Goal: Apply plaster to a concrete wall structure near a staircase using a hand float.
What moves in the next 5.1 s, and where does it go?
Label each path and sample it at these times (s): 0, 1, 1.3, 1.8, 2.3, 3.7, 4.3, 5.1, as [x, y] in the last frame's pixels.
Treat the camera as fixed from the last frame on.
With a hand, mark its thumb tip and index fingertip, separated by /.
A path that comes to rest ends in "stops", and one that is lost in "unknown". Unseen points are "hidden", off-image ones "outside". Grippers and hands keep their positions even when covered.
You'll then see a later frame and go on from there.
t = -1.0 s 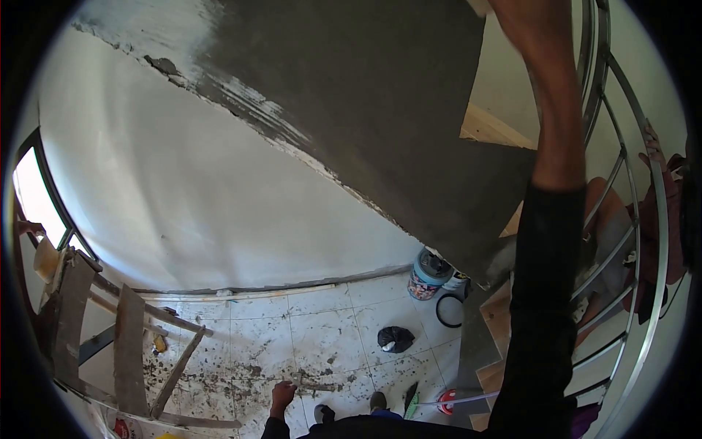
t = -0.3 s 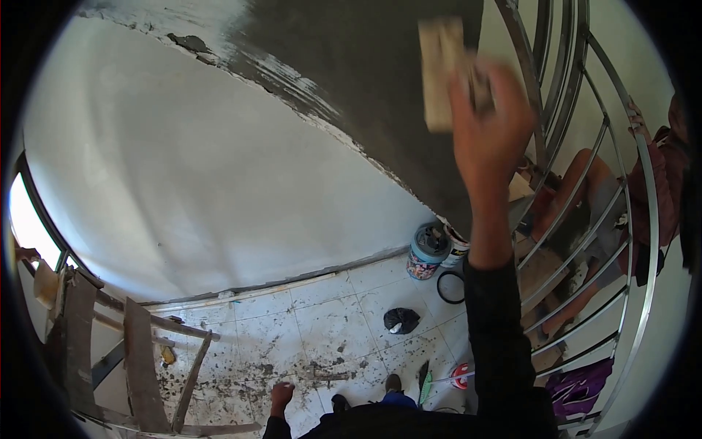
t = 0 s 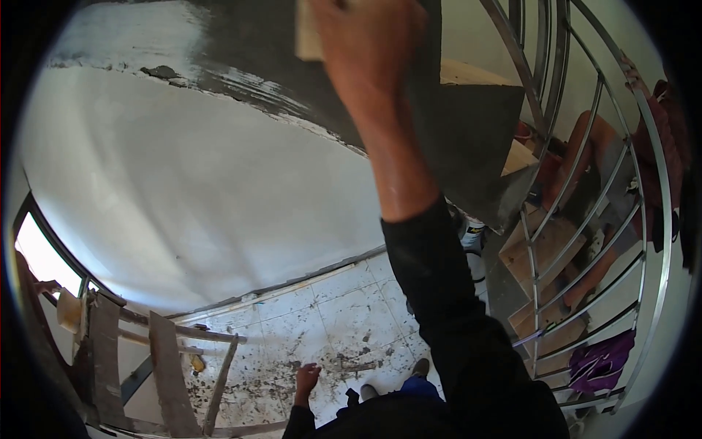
wooden hand float: [318, 24] [418, 146] [496, 188] [481, 171] [454, 280] [506, 182] [491, 151] [478, 165]
left hand: [320, 367]/[315, 363] [303, 403]/[302, 404] [313, 395]/[311, 393] [354, 395]/[351, 396] [427, 249]/[410, 219] [434, 240]/[408, 222] [376, 401]/[374, 406] [340, 391]/[339, 390]
right hand: outside [422, 154]/[436, 146] [501, 185]/[506, 183] [489, 175]/[492, 167] [455, 278]/[457, 273] [509, 182]/[515, 176] [491, 145]/[499, 140] [472, 163]/[480, 158]

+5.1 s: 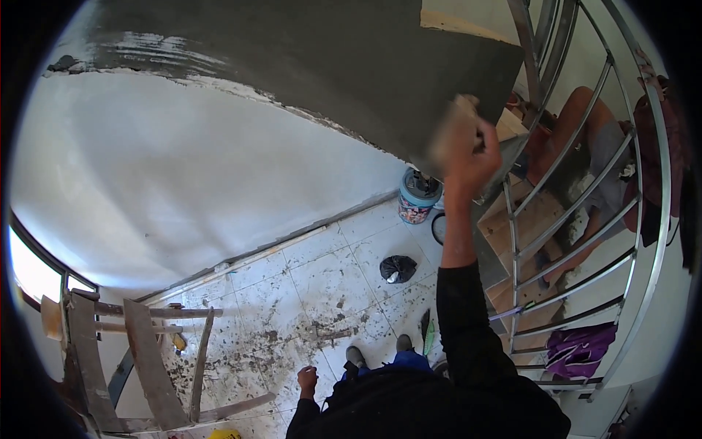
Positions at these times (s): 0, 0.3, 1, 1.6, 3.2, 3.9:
wooden hand float: [455, 132] [374, 245] [384, 318] [377, 321] [460, 186] [405, 423]
left hand: [314, 366]/[313, 365] [320, 363]/[320, 360] [379, 312]/[382, 314] [375, 318]/[376, 315] [367, 321]/[364, 322] [346, 346]/[341, 345]
right hand: [449, 129]/[459, 123] [375, 248]/[384, 244] [391, 320]/[400, 310] [387, 320]/[391, 317] [465, 194]/[473, 189] [413, 417]/[412, 426]

